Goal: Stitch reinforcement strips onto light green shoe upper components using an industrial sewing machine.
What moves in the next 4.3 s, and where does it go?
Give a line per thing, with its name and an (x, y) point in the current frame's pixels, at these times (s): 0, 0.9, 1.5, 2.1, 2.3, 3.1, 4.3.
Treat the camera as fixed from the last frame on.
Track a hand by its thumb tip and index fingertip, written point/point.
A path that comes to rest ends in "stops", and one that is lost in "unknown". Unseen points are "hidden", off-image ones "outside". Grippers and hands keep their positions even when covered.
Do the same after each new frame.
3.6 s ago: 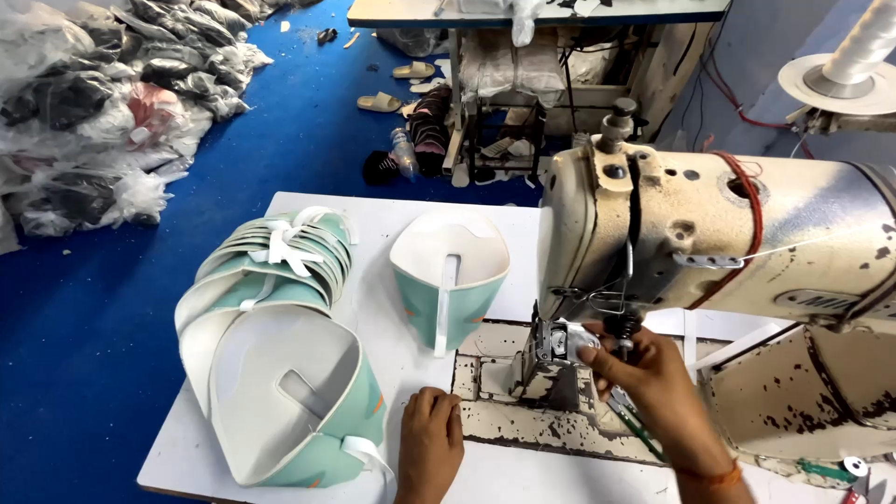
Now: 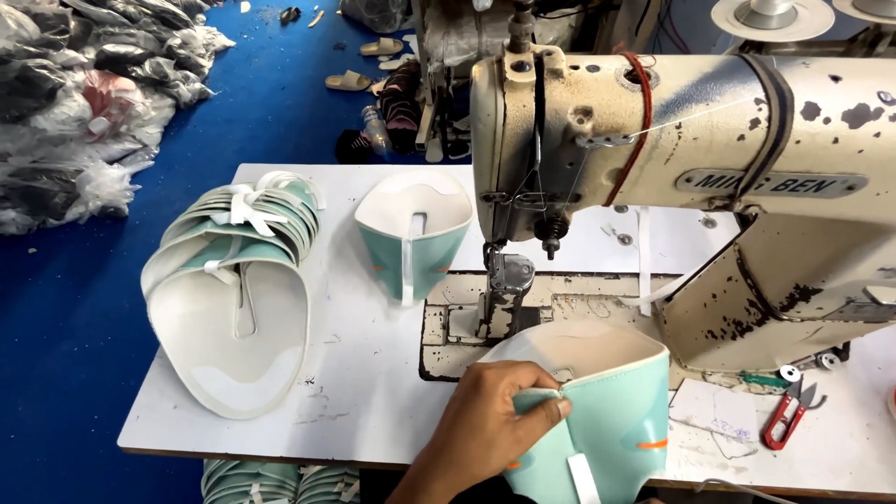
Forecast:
light green shoe upper with white strip: (588, 413) (572, 416) (567, 422) (567, 439) (569, 435) (564, 432) (502, 307)
left hand: (565, 406)/(555, 401) (564, 478)/(566, 471) outside/(568, 493) outside outside (575, 502)/(557, 486) (502, 264)/(498, 267)

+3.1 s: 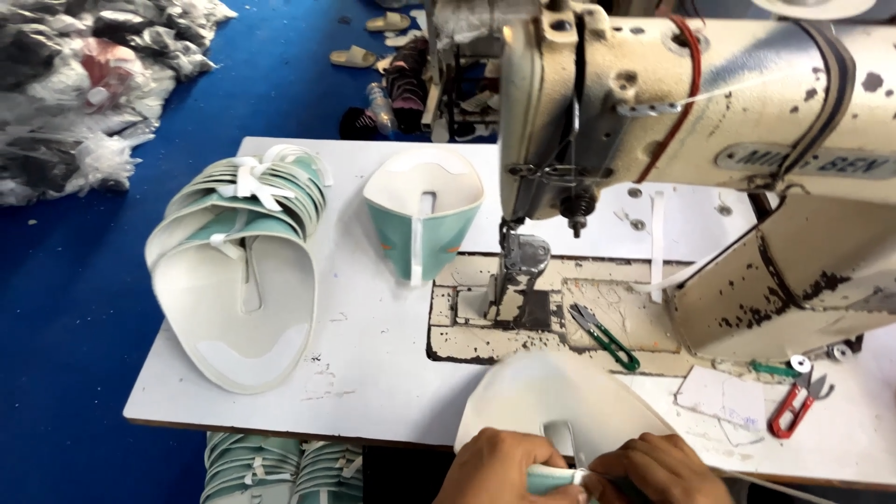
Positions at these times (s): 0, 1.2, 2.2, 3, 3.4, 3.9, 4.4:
light green shoe upper with white strip: (563, 427) (501, 293) (500, 292) (502, 291) (502, 291) (520, 298) (508, 305)
left hand: (573, 498)/(555, 481) (503, 256)/(498, 258) (499, 257)/(496, 258) (502, 260)/(499, 256) (502, 261)/(500, 253) (501, 279)/(494, 265) (489, 286)/(480, 265)

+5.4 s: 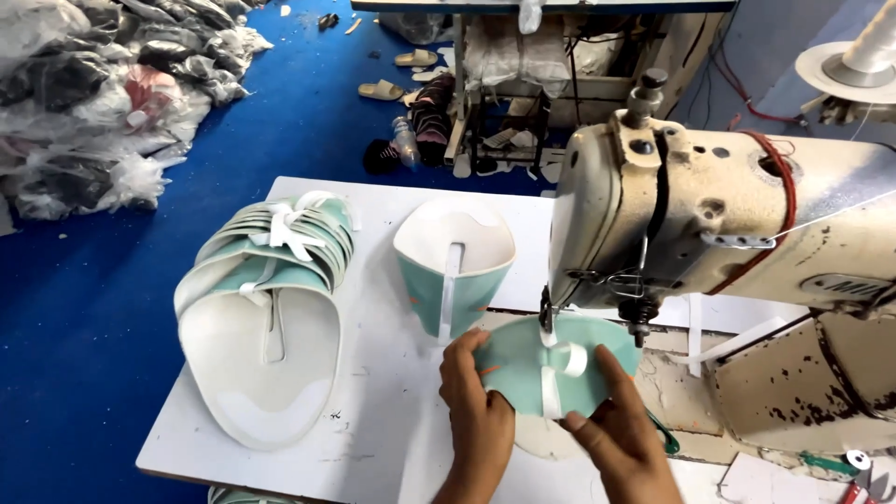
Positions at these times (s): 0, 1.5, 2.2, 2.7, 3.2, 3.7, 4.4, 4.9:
left hand: (492, 393)/(485, 338) (514, 395)/(534, 375) (568, 374)/(547, 377) (544, 425)/(550, 413) (560, 445)/(559, 413) (551, 397)/(566, 393) (558, 409)/(570, 410) (560, 407)/(567, 420)
right hand: (576, 416)/(595, 351) (574, 434)/(599, 363) (558, 411)/(582, 357) (559, 411)/(579, 361) (567, 406)/(577, 394) (572, 402)/(572, 415) (583, 404)/(570, 421) (583, 409)/(572, 430)

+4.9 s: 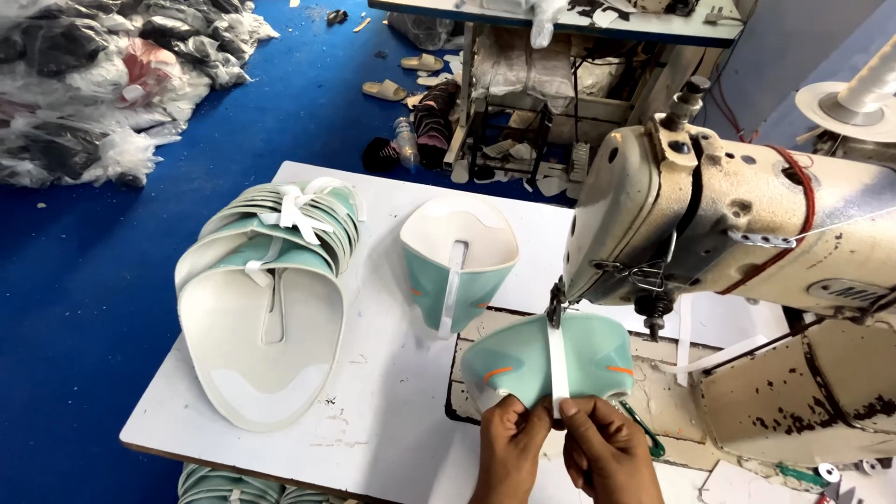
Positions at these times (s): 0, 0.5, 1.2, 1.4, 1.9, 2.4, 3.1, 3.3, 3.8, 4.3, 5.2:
light green shoe upper with white strip: (550, 361) (544, 363) (540, 360) (533, 367) (533, 358) (534, 351) (538, 349) (539, 353) (534, 354) (539, 348) (534, 347)
left hand: (548, 403)/(554, 416) (536, 405)/(541, 425) (541, 377)/(546, 385) (535, 384)/(531, 370) (536, 363)/(539, 362) (530, 360)/(543, 374) (534, 372)/(552, 377) (533, 375)/(551, 385) (525, 387)/(525, 398) (540, 363)/(546, 377) (525, 367)/(544, 375)
right hand: (570, 405)/(559, 426) (563, 414)/(551, 425) (589, 402)/(594, 382) (570, 406)/(567, 348) (567, 399)/(563, 336) (563, 409)/(566, 385) (559, 389)/(545, 389) (560, 398)/(547, 394) (546, 395)/(543, 397) (545, 394)/(540, 393) (549, 379)/(543, 390)

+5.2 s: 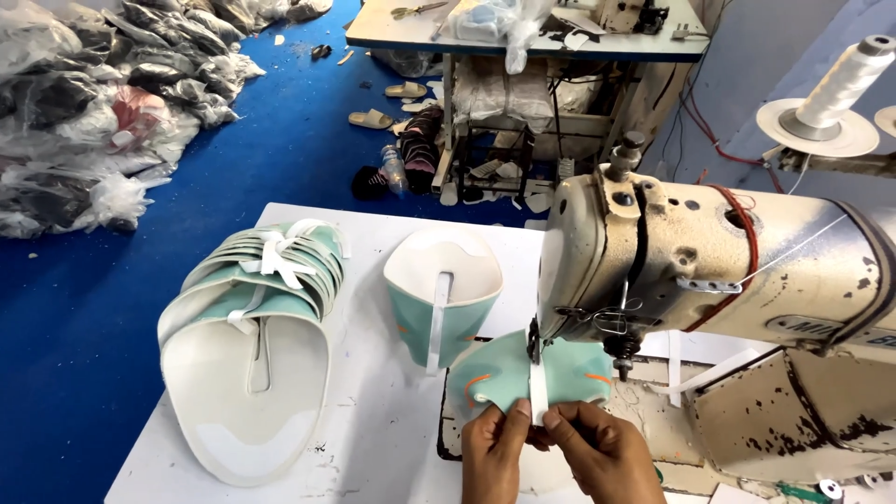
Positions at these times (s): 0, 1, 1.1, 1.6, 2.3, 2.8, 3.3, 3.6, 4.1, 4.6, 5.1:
light green shoe upper with white strip: (532, 378) (528, 371) (527, 368) (522, 372) (523, 365) (522, 365) (516, 425) (528, 408) (530, 398) stops
left hand: (522, 401)/(543, 409) (534, 384)/(543, 397) (534, 384)/(546, 404) (529, 401)/(541, 423) (534, 381)/(546, 402) (532, 379)/(534, 414) (514, 364)/(508, 378) (497, 364)/(505, 366) (535, 374)/(527, 354) (544, 376)/(536, 347) (541, 371)/(533, 346)
right hand: (548, 413)/(543, 423) (566, 417)/(568, 367) (567, 412)/(568, 368) (574, 422)/(552, 387) (566, 404)/(566, 373) (561, 401)/(568, 368) (589, 400)/(601, 377) (576, 432)/(583, 405) (546, 450)/(574, 413) (537, 449)/(556, 417) (543, 410)/(568, 349)

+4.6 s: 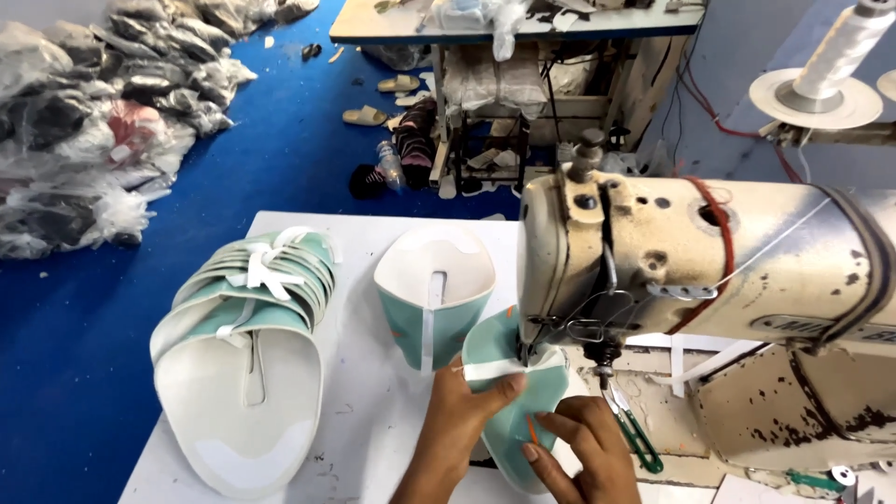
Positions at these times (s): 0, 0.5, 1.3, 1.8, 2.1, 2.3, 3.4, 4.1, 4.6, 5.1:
light green shoe upper with white strip: (518, 395) (516, 395) (507, 386) (511, 382) (508, 387) (511, 390) (524, 376) (523, 373) (522, 372) (517, 365)
left hand: (525, 375)/(518, 345) (522, 370)/(516, 344) (512, 361)/(510, 340) (511, 356)/(508, 336) (507, 355)/(505, 337) (508, 355)/(504, 336) (513, 378)/(522, 383) (508, 382)/(522, 392) (514, 389)/(520, 394) (508, 380)/(518, 395)
right hand: (526, 449)/(543, 415) (529, 409)/(555, 344) (526, 393)/(536, 345) (533, 393)/(541, 341) (529, 389)/(538, 342) (530, 390)/(537, 341) (571, 414)/(539, 364) (569, 411)/(540, 366) stops

